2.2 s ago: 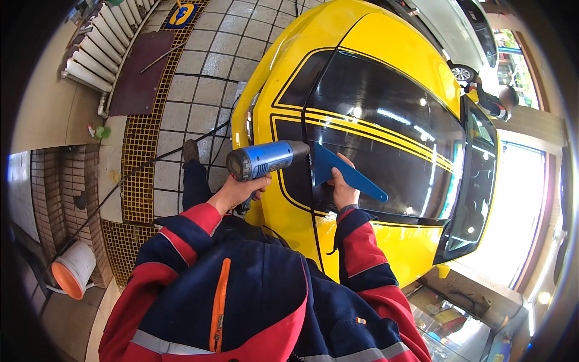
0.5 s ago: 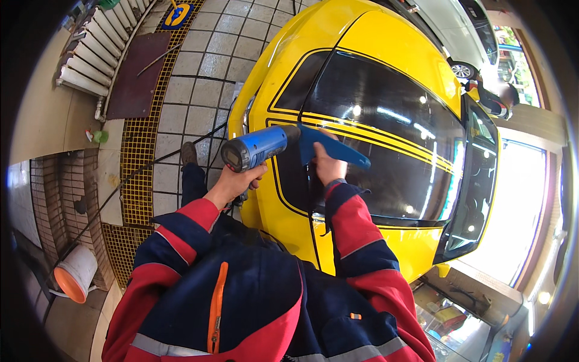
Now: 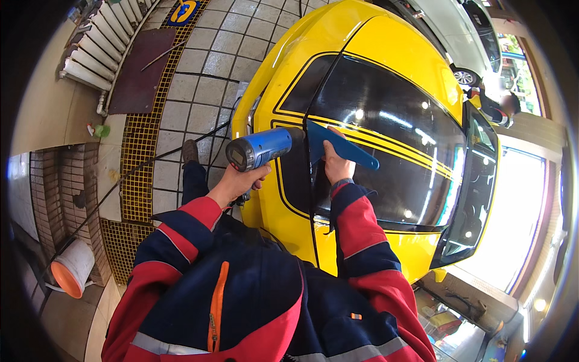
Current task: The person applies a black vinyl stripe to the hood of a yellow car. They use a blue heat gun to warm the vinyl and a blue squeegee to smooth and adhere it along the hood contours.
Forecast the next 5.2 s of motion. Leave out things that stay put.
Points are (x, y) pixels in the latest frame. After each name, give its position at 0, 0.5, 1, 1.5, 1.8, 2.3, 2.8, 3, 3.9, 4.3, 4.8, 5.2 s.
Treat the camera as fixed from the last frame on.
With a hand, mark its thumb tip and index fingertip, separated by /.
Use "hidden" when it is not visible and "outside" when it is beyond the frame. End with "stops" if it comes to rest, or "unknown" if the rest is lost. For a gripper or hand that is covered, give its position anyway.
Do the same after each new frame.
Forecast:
blue heat gun: (263, 148) (262, 150) (265, 155) (263, 170) (258, 189) (258, 179) (269, 136) (268, 137) (269, 135) (267, 145) stops
blue triangular squeegee: (333, 145) (334, 149) (349, 171) (340, 180) (322, 174) (328, 178) (345, 206) (344, 202) (342, 199) stops
left hand: (268, 170)/(267, 167) (268, 171)/(267, 169) (269, 177)/(267, 174) (259, 195)/(261, 191) (252, 216)/(254, 210) (254, 203)/(255, 198) (273, 161)/(270, 156) (272, 161)/(269, 157) (273, 160)/(270, 156) (270, 170)/(268, 166) (271, 178)/(269, 173) (272, 174)/(270, 169)
right hand: (326, 143)/(329, 131) (327, 146)/(331, 134) (343, 166)/(347, 154) (342, 171)/(342, 157) (334, 164)/(322, 151) (341, 168)/(329, 156) (365, 202)/(356, 191) (348, 198)/(353, 190) (348, 195)/(348, 191) stops

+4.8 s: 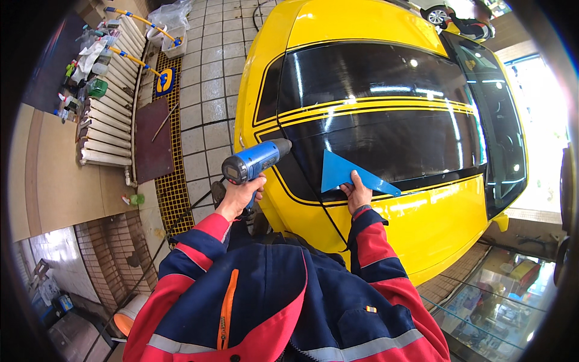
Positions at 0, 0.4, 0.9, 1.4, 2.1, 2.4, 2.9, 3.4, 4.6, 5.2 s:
blue heat gun: (254, 160) (252, 157) (256, 162) (262, 178) (269, 186) (253, 160) (249, 155) (245, 162) (253, 151) (252, 151)
blue triangular squeegee: (348, 175) (349, 175) (349, 176) (362, 180) (365, 191) (338, 156) (311, 134) (319, 132) (304, 130) (328, 138)
left hand: (264, 180)/(263, 177) (262, 176)/(262, 173) (264, 182)/(264, 179) (269, 198)/(268, 195) (273, 206)/(272, 201) (264, 179)/(264, 176) (259, 170)/(258, 169) (255, 178)/(254, 177) (262, 166)/(262, 167) (261, 167)/(261, 166)
right hand: (354, 170)/(356, 171) (354, 171)/(355, 171) (353, 171)/(356, 171) (371, 177)/(367, 178) (371, 187)/(369, 185) (333, 153)/(335, 139) (304, 133)/(302, 123) (311, 132)/(312, 119) (297, 129)/(294, 118) (322, 135)/(323, 123)

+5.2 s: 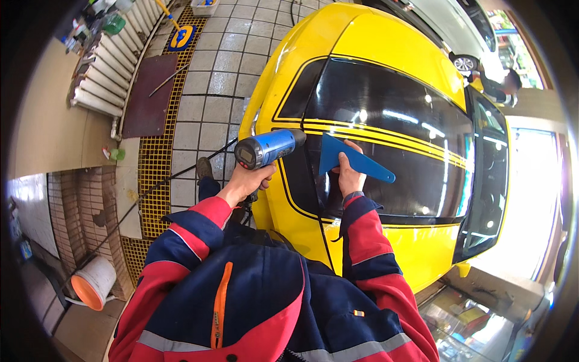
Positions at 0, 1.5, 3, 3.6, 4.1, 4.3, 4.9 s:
blue heat gun: (269, 148) (267, 147) (268, 157) (262, 155) (259, 150) (270, 146) (256, 174)
blue triangular squeegee: (346, 158) (332, 157) (328, 153) (327, 151) (337, 176) (320, 170) (290, 186)
left hand: (274, 168)/(273, 166) (272, 168)/(272, 166) (273, 177)/(272, 176) (269, 176)/(268, 176) (264, 177)/(267, 172) (277, 179)/(276, 178) (264, 194)/(263, 184)
right hand: (342, 154)/(345, 142) (326, 151)/(328, 141) (322, 147)/(324, 136) (320, 145)/(322, 134) (318, 176)/(315, 163) (296, 176)/(303, 164) (269, 200)/(283, 179)

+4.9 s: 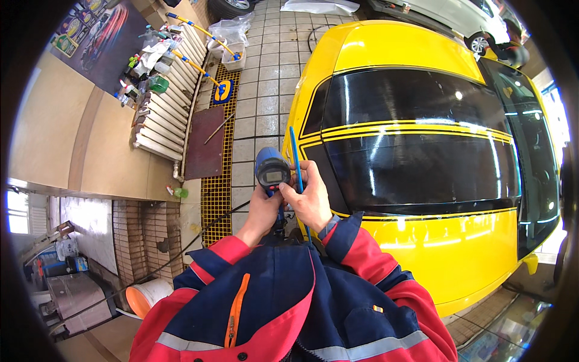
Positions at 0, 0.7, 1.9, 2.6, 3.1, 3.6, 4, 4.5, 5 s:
blue heat gun: (272, 169) (274, 174) (287, 160) (290, 161) (289, 162) (287, 163) (288, 164) (293, 184) (302, 200)
blue triangular squeegee: (299, 174) (296, 175) (369, 153) (356, 151) (343, 148) (351, 146) (340, 140) (345, 161) (358, 176)
left hand: (285, 188)/(284, 181) (285, 193)/(283, 184) (292, 182)/(298, 174) (298, 178)/(301, 175) (297, 178)/(300, 175) (295, 180)/(298, 176) (296, 182)/(299, 178) (298, 205)/(301, 201) (305, 222)/(309, 216)
right hand: (281, 186)/(293, 169) (283, 192)/(297, 174) (366, 146)/(369, 142) (349, 151)/(349, 140) (337, 148)/(335, 138) (344, 145)/(342, 134) (337, 142)/(335, 131) (342, 162)/(340, 152) (352, 177)/(351, 167)

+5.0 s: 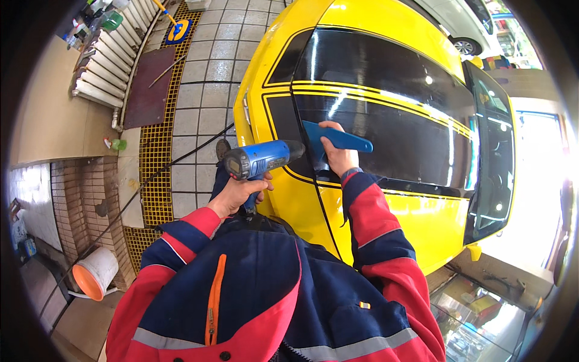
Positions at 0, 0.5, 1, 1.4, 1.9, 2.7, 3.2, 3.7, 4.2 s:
blue heat gun: (262, 158) (265, 168) (263, 172) (264, 175) (262, 174) (275, 178) (278, 176) (272, 172) (261, 173)
blue triangular squeegee: (329, 139) (342, 162) (350, 158) (353, 164) (343, 158) (357, 160) (356, 163) (345, 162) (352, 158)
left hand: (265, 185)/(269, 178) (266, 194)/(270, 187) (265, 197)/(268, 190) (265, 201)/(269, 194) (262, 201)/(266, 194) (272, 204)/(275, 197) (275, 203)/(278, 196) (271, 199)/(275, 192) (262, 202)/(265, 194)
right hand: (323, 139)/(323, 128) (337, 161)/(339, 149) (341, 156)/(342, 144) (348, 166)/(349, 157) (342, 161)/(344, 153) (355, 158)/(360, 149) (354, 163)/(357, 156) (342, 163)/(344, 155) (349, 158)/(352, 149)

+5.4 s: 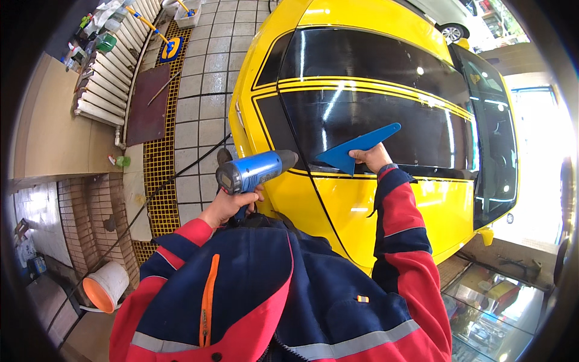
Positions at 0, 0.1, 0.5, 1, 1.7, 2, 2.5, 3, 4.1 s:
blue heat gun: (255, 169) (255, 170) (250, 170) (250, 170) (248, 173) (235, 180) (231, 188) (235, 178) (230, 184)
blue triangular squeegee: (352, 150) (345, 155) (347, 157) (354, 154) (333, 175) (337, 181) (349, 171) (344, 156) (341, 152)
left hand: (256, 197)/(260, 189) (256, 197)/(260, 189) (252, 197)/(257, 189) (251, 197)/(255, 189) (246, 201)/(251, 192) (236, 208)/(241, 199) (230, 215)/(236, 207) (235, 207)/(240, 198) (231, 211)/(236, 201)
right hand: (347, 152)/(350, 143) (344, 156)/(348, 146) (343, 156)/(344, 143) (352, 153)/(355, 142) (331, 174)/(334, 164) (334, 178)/(339, 171) (349, 169)/(351, 163) (339, 155)/(347, 151) (336, 153)/(339, 145)

